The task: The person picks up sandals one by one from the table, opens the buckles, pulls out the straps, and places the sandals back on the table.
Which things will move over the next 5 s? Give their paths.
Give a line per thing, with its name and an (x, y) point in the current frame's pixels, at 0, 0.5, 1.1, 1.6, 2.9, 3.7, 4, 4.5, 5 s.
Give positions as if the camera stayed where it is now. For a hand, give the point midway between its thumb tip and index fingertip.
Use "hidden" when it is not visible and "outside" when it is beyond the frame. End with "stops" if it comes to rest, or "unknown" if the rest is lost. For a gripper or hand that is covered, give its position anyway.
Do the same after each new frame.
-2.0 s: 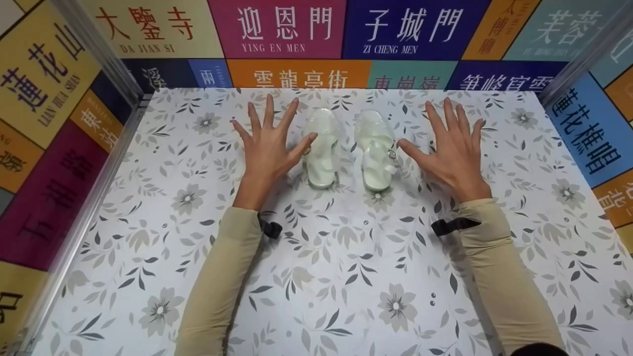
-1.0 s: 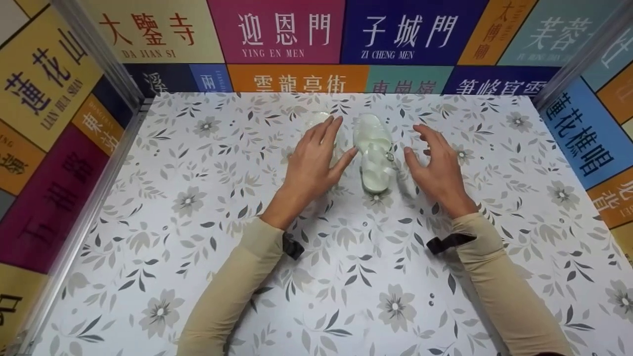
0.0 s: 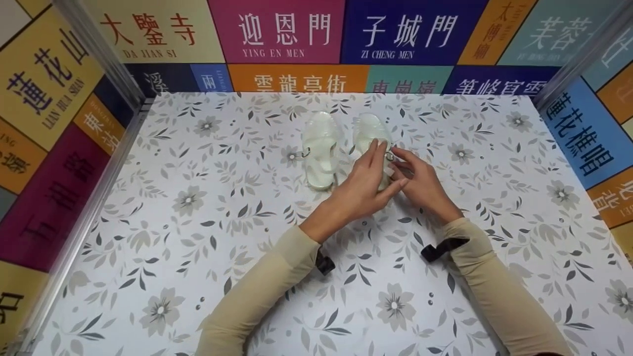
translucent pale green sandal: (372, 148) (374, 151) (374, 152) (374, 153) (375, 180) (374, 187) stops
left hand: (401, 156) (387, 152) (382, 156) (376, 153) (373, 180) (374, 176) (395, 183) (397, 192) (396, 194)
right hand: (396, 154) (394, 156) (394, 158) (395, 160) (402, 186) (399, 195) (399, 197) stops

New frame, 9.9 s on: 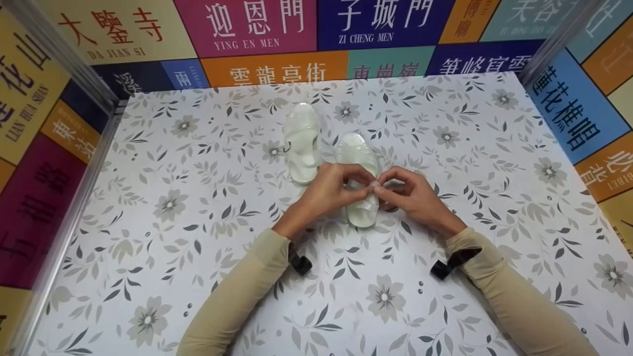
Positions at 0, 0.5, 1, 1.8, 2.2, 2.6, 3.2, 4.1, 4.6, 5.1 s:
left hand: (378, 183) (376, 186) (379, 184) (381, 183) (382, 183) (381, 183) (382, 183) (379, 179) (372, 181) (373, 163)

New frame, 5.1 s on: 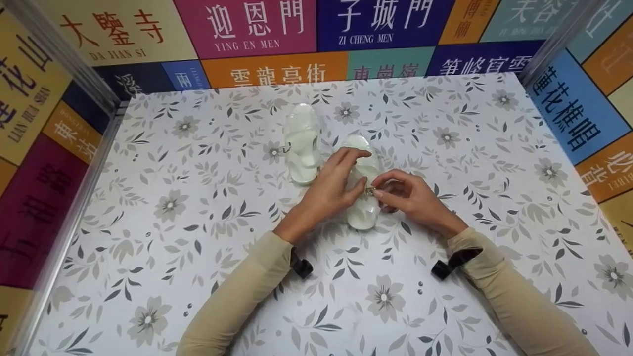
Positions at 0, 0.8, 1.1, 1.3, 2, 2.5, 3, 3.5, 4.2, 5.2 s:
translucent pale green sandal: (361, 181) (357, 180) (358, 171) (358, 160) (350, 141) stops
translucent pale green sandal: (304, 144) (304, 144) (304, 144) (304, 144) (304, 144) (304, 144) (304, 144) (303, 144) (305, 148) (316, 169)
left hand: (373, 164) (367, 170) (365, 163) (363, 158) (359, 141) (361, 134) (309, 117) (294, 135) (300, 146) (312, 166)
right hand: (381, 186) (377, 184) (378, 175) (378, 165) (369, 141) (376, 128) (336, 129) (313, 143) (315, 154) (330, 172)

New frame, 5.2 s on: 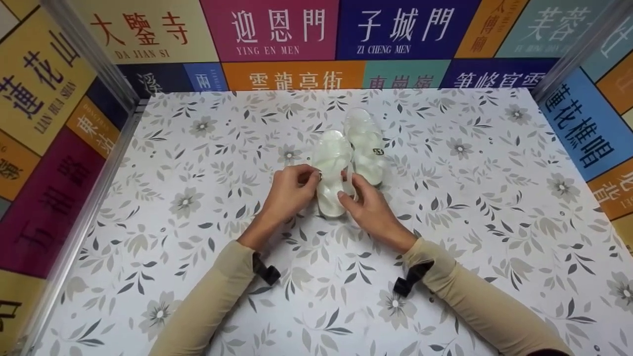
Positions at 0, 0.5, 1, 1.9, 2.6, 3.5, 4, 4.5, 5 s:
right hand: (345, 177) (331, 167) (332, 177) (331, 178) (334, 176) stops

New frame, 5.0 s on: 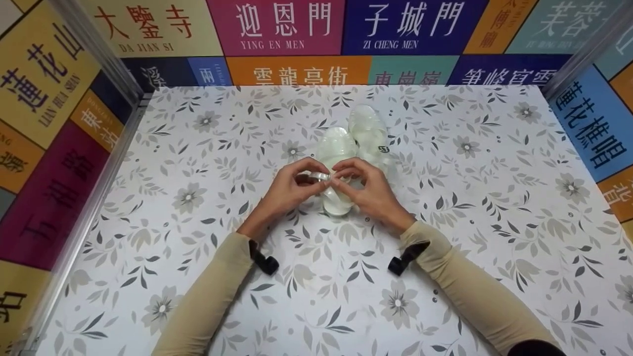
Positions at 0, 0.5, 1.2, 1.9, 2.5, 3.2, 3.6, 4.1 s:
left hand: (336, 173) (333, 172) (333, 173) (334, 174) (333, 173) (330, 170) (324, 163) (326, 161)
right hand: (338, 171) (336, 172) (335, 174) (335, 174) (336, 174) (340, 168) (361, 163) (359, 176)

